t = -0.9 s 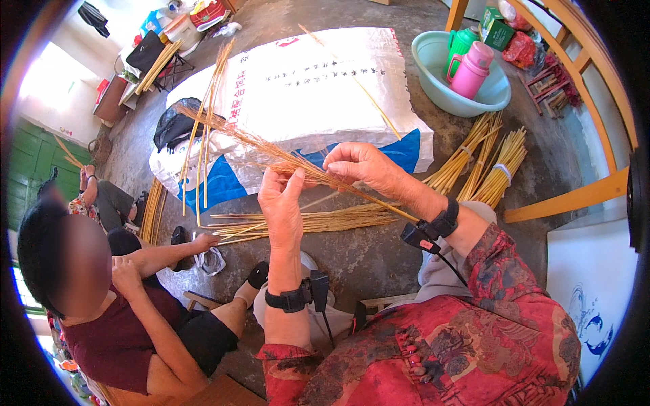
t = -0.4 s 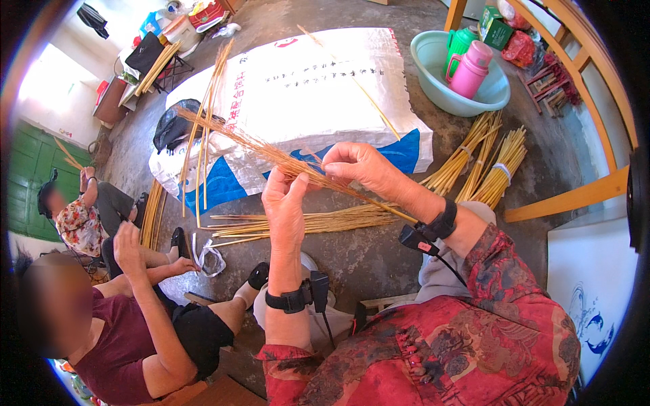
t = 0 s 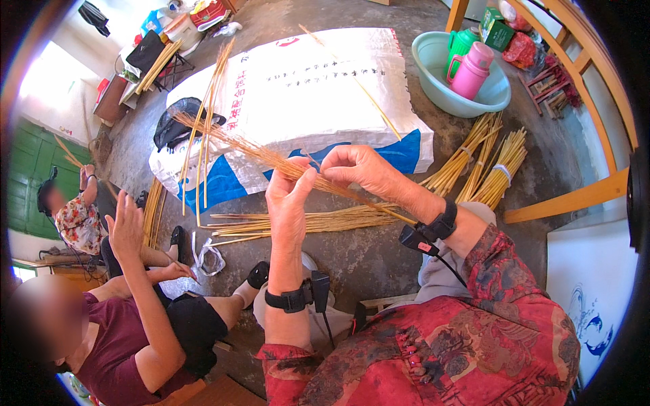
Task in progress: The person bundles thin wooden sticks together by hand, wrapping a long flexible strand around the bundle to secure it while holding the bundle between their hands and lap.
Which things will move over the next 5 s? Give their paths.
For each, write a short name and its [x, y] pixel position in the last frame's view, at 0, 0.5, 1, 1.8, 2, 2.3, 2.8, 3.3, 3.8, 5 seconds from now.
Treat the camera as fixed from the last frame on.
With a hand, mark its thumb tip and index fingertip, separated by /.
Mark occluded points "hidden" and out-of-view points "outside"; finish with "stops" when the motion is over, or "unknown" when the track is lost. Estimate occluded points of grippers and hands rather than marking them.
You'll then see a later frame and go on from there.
long straw stalk with bristly head: [310, 178] [311, 179] [295, 175] [298, 178] [298, 182] [305, 188] [310, 175] [320, 188] [315, 166] [307, 171]
left hand: [308, 171]/[305, 161] [311, 172]/[309, 165] [272, 168]/[271, 160] [234, 171]/[253, 164] [237, 171]/[254, 168] [254, 169]/[265, 168] [236, 168]/[252, 159] [224, 175]/[242, 168] [315, 180]/[315, 168] [331, 181]/[331, 175]
right hand: [328, 173]/[327, 174] [329, 173]/[327, 174] [343, 195]/[340, 187] [351, 189]/[348, 191] [351, 196]/[349, 192] [358, 198]/[353, 193] [370, 188]/[369, 183] [382, 191]/[377, 186] [368, 181]/[368, 183] [335, 180]/[335, 172]

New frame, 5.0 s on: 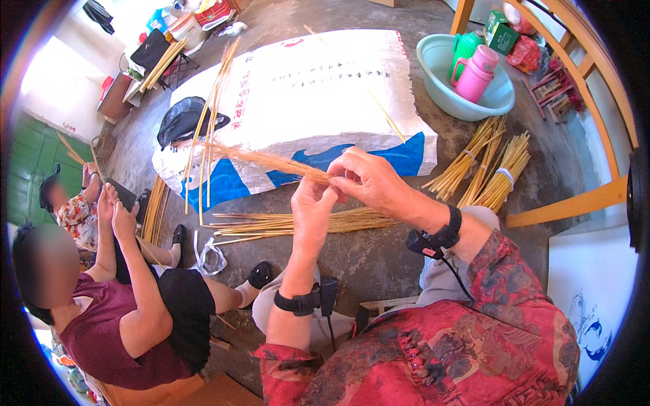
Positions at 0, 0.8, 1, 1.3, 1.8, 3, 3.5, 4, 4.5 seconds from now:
long straw stalk with bristly head: [310, 173] [314, 172] [306, 177] [302, 176] [290, 183] [296, 192] [288, 190] [269, 161] [269, 168]
left hand: [333, 183]/[334, 177] [329, 185]/[332, 179] [321, 184]/[323, 177] [294, 181]/[297, 172] [251, 180]/[254, 170] [222, 188]/[224, 183] [184, 208]/[192, 191] [281, 172]/[296, 155] [295, 167]/[311, 167]
right hand: [337, 182]/[337, 174] [339, 172]/[336, 172] [338, 183]/[334, 180] [341, 191]/[337, 186] [346, 196]/[345, 189] [371, 215]/[360, 196] [400, 203]/[400, 196] [377, 191]/[377, 186] [376, 202]/[376, 195]

